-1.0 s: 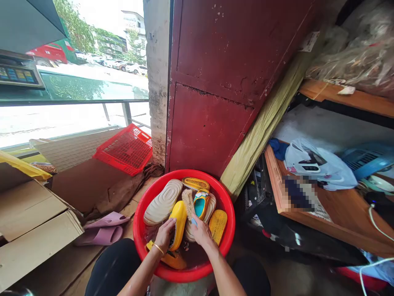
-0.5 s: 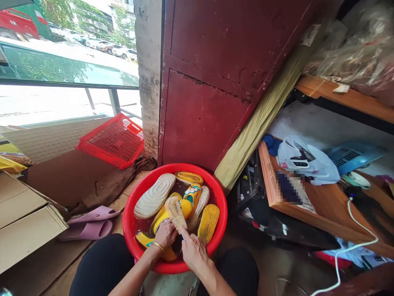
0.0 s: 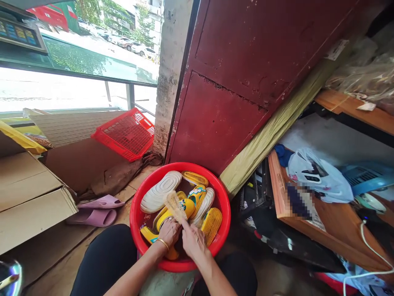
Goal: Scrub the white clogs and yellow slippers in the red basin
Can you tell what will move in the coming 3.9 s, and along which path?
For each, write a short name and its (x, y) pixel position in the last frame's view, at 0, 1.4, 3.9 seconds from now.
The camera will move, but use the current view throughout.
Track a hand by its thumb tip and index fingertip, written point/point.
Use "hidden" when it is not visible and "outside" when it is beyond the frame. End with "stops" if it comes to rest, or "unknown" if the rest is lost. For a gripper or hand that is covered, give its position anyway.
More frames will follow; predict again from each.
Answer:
right hand: (188, 231)/(184, 216) (194, 236)/(186, 224) unknown

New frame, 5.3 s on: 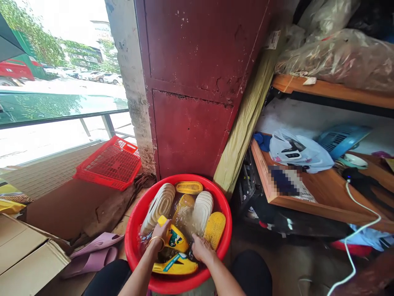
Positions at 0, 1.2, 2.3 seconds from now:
yellow slipper with green cartoon figure: (174, 236) (170, 230) (172, 218)
left hand: (172, 221)/(169, 227) (174, 233)/(171, 229) (165, 229)/(164, 226)

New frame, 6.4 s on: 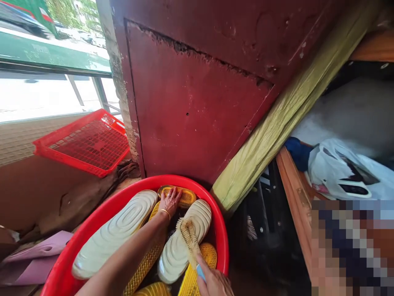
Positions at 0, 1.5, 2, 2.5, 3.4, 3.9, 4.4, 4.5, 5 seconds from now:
wooden scrub brush with blue handle: (191, 244) (171, 249) (176, 233) (161, 241) (173, 270) (144, 289) (193, 267) (193, 263) (195, 251)
yellow cartoon slipper with blue patterned insole: (179, 196) (138, 247) (136, 266) (131, 290) (141, 277) (166, 259) (154, 270) (157, 272) (161, 270)
left hand: (176, 203)/(181, 194) (151, 262)/(137, 263) (138, 248)/(140, 247) (139, 271)/(136, 271) (153, 294)/outside (153, 294)/(169, 280) (156, 292)/(157, 295) (147, 274)/(150, 266) (142, 283)/(138, 282)
right hand: (202, 283)/(195, 258) (175, 291)/(170, 265) (176, 259)/(179, 238) (168, 295)/(164, 260) outside/(174, 285) outside outside/(197, 281) outside/(196, 279) (199, 285)/(201, 252)

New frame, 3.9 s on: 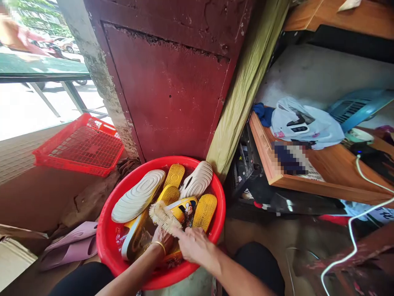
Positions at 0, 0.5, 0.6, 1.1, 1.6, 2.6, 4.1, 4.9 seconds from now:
wooden scrub brush with blue handle: (167, 220) (199, 206) (198, 204) (198, 196) (195, 197) (195, 192) (187, 180) (196, 185)
yellow cartoon slipper with blue patterned insole: (179, 211) (172, 213) (174, 213) (176, 212) (178, 216) (169, 215) (159, 204) (153, 188)
left hand: (175, 231)/(185, 223) (176, 223)/(178, 227) (167, 214)/(168, 212) (165, 220)/(162, 221) (167, 225)/(169, 217) (159, 223)/(159, 215) (145, 211)/(143, 214) (144, 200)/(145, 195)
right hand: (188, 242)/(177, 228) (211, 225)/(203, 214) (210, 224)/(203, 213) (205, 213)/(203, 196) (199, 216)/(194, 201) (200, 210)/(197, 197) (193, 207)/(190, 192) (197, 202)/(198, 189)

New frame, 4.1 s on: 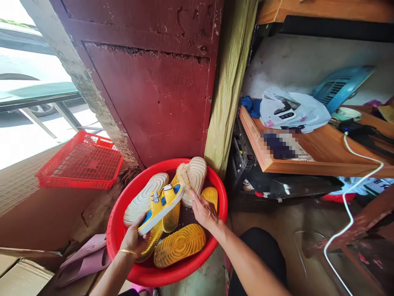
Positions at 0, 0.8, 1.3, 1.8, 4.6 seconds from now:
wooden scrub brush with blue handle: (186, 180) (195, 184) (189, 193) (184, 208) (184, 197)
yellow slipper with green cartoon figure: (150, 241) (150, 241) (150, 241) (144, 236) (166, 229)
yellow cartoon slipper with blue patterned insole: (161, 206) (154, 193) (153, 194) (157, 192) (157, 192)
left hand: (148, 215)/(147, 217) (146, 204)/(146, 200) (160, 215)/(154, 213) (176, 229)/(166, 215) (164, 223)/(168, 222)
right hand: (194, 205)/(190, 191) (198, 200)/(197, 187) (198, 208)/(194, 196) (194, 225)/(186, 216) (192, 215)/(187, 203)

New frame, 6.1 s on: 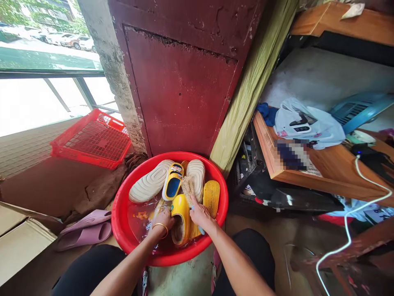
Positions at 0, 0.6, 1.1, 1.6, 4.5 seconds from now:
wooden scrub brush with blue handle: (189, 192) (186, 192) (172, 218) (172, 218) (179, 192)
yellow slipper with green cartoon figure: (180, 219) (166, 194) (165, 194) (164, 202) (171, 209)
left hand: (175, 220)/(173, 217) (168, 194)/(161, 187) (171, 194)/(162, 187) (162, 190)/(167, 193) (176, 214)/(172, 198)
right hand: (193, 211)/(192, 196) (195, 213)/(190, 200) (180, 227)/(174, 215) (175, 226)/(167, 218) (187, 207)/(182, 197)

